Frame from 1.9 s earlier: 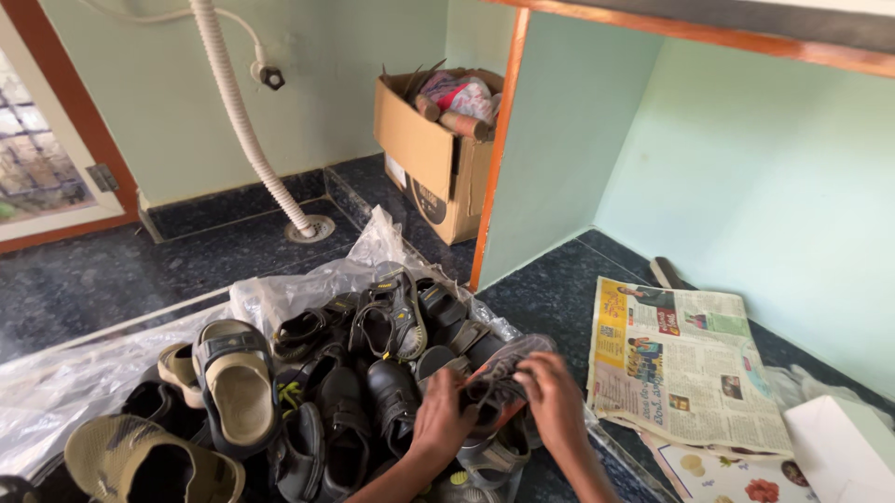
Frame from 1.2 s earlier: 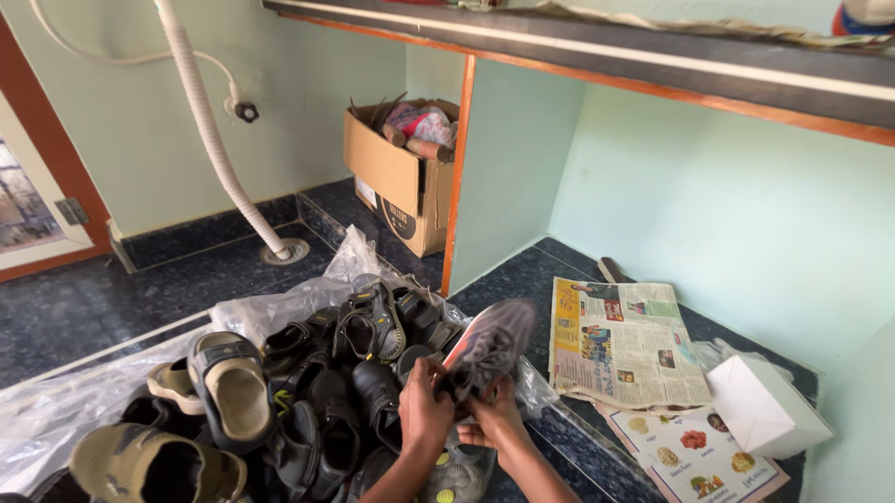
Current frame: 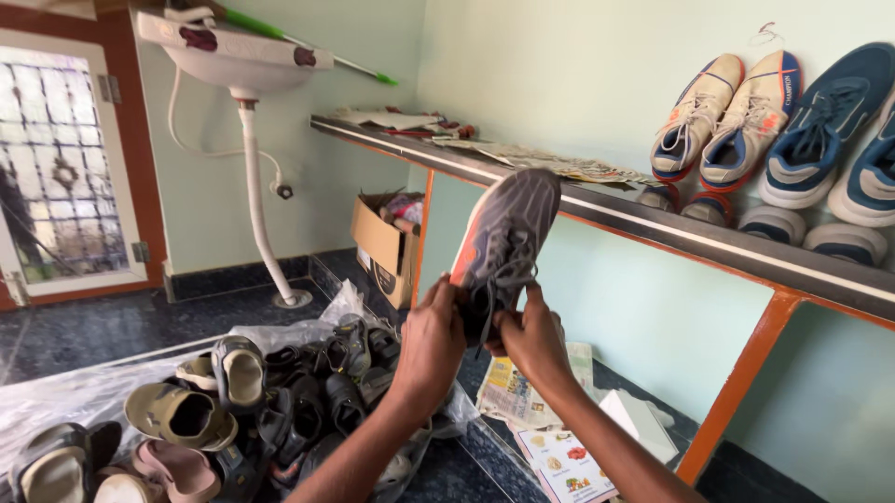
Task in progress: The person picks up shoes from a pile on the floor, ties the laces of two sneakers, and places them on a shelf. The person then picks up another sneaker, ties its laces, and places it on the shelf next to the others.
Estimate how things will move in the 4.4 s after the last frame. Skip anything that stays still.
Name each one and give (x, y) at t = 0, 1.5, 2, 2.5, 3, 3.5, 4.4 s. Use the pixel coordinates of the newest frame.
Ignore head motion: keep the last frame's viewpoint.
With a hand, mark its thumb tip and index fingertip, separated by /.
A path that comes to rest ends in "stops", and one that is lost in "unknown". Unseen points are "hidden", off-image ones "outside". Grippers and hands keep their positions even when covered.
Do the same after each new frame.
grey and orange sneaker: (503, 251) (496, 243) (481, 257) (550, 262) (627, 235) (760, 183) (677, 70)
left hand: (452, 308)/(455, 288) (458, 304)/(467, 282) (447, 311)/(451, 293) (520, 310)/(517, 289) (600, 291)/(596, 251) (725, 305)/(708, 223) (640, 148)/(642, 115)
right hand: (499, 311)/(514, 284) (500, 296)/(497, 267) (487, 308)/(483, 289) (549, 315)/(547, 294) (625, 288)/(629, 260) (763, 260)/(772, 242) (689, 121)/(702, 81)

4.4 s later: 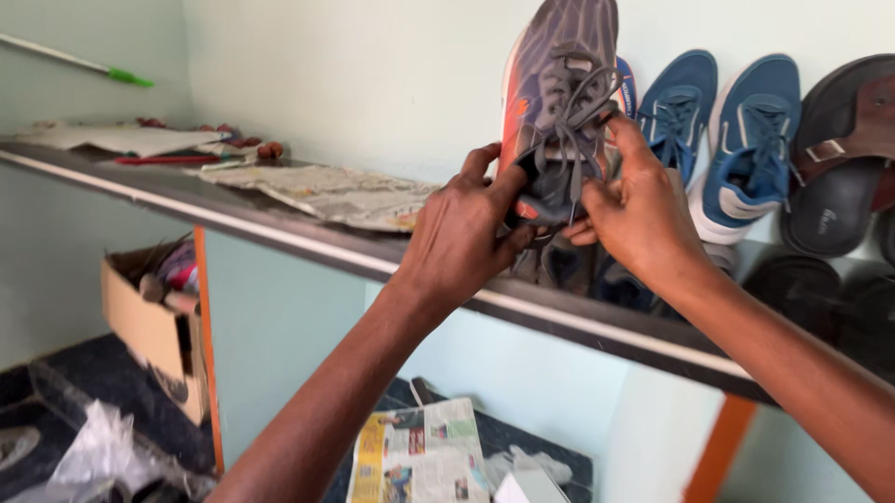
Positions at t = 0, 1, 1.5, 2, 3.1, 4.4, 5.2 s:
grey and orange sneaker: (562, 105) (453, 109) (449, 133) (449, 142) (448, 138) (450, 124) (450, 124)
left hand: (522, 236)/(517, 182) (429, 162)/(424, 154) (429, 187)/(427, 174) (419, 192)/(428, 182) (421, 195)/(424, 186) (427, 193)/(431, 174) (321, 236)/(307, 184)
right hand: (588, 186)/(596, 121) (456, 151)/(457, 127) (453, 178)/(453, 155) (454, 191)/(461, 198) (457, 219)/(452, 217) (442, 192)/(440, 187) (331, 244)/(338, 229)

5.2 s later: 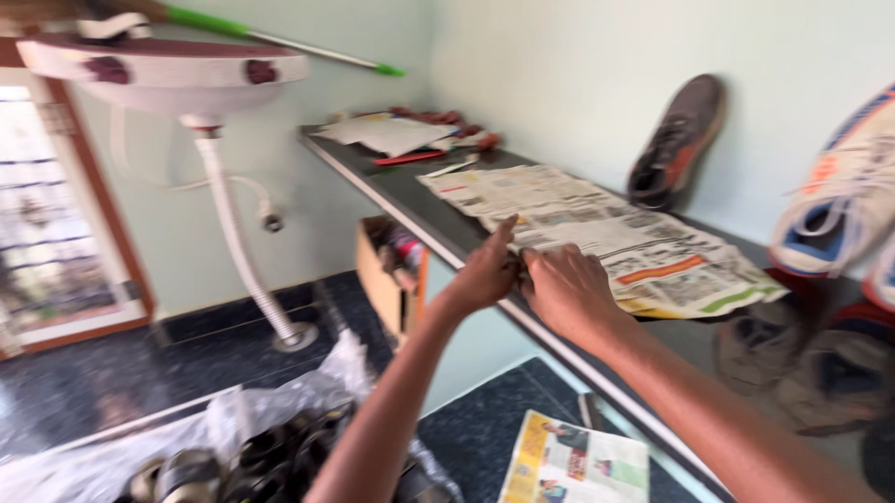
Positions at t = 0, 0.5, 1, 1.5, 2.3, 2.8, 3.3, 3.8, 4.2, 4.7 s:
grey and orange sneaker: hidden hidden hidden hidden hidden hidden outside (290, 489) (256, 404) (225, 360)
left hand: (515, 266)/(510, 216) (494, 286)/(490, 242) (490, 293)/(485, 247) (291, 424)/(282, 403) outside outside outside outside (238, 454)/(243, 489) (196, 371)/(251, 362)
right hand: (527, 285)/(535, 270) (502, 314)/(509, 258) (505, 292)/(505, 253) (352, 408)/(345, 372) outside outside outside (284, 454)/(286, 452) (268, 412)/(262, 397) (265, 467)/(242, 452)

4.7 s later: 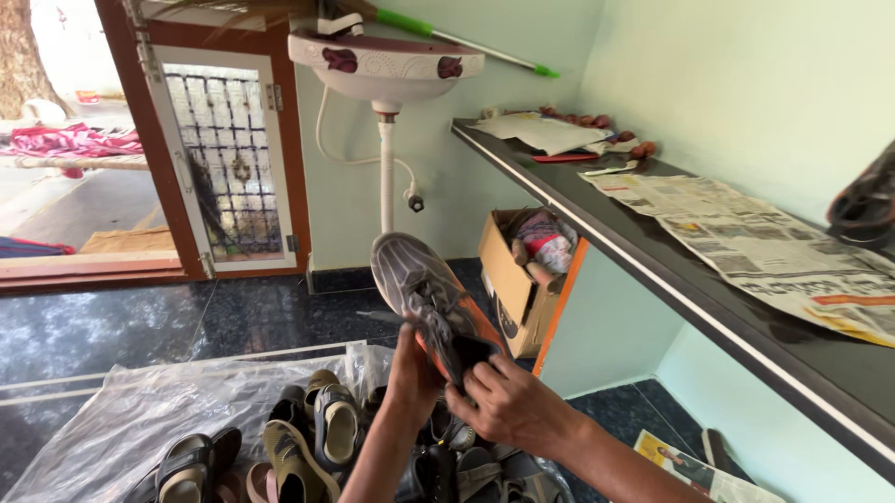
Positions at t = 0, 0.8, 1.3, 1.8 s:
grey and orange sneaker: (436, 310) (485, 270) (464, 268) (518, 307)
left hand: (407, 315)/(444, 317) (487, 295)/(454, 243) (444, 220)/(399, 189) (473, 215)/(462, 176)
right hand: (472, 403)/(455, 386) (535, 345)/(513, 327) (502, 394)/(474, 356) (512, 272)/(540, 199)

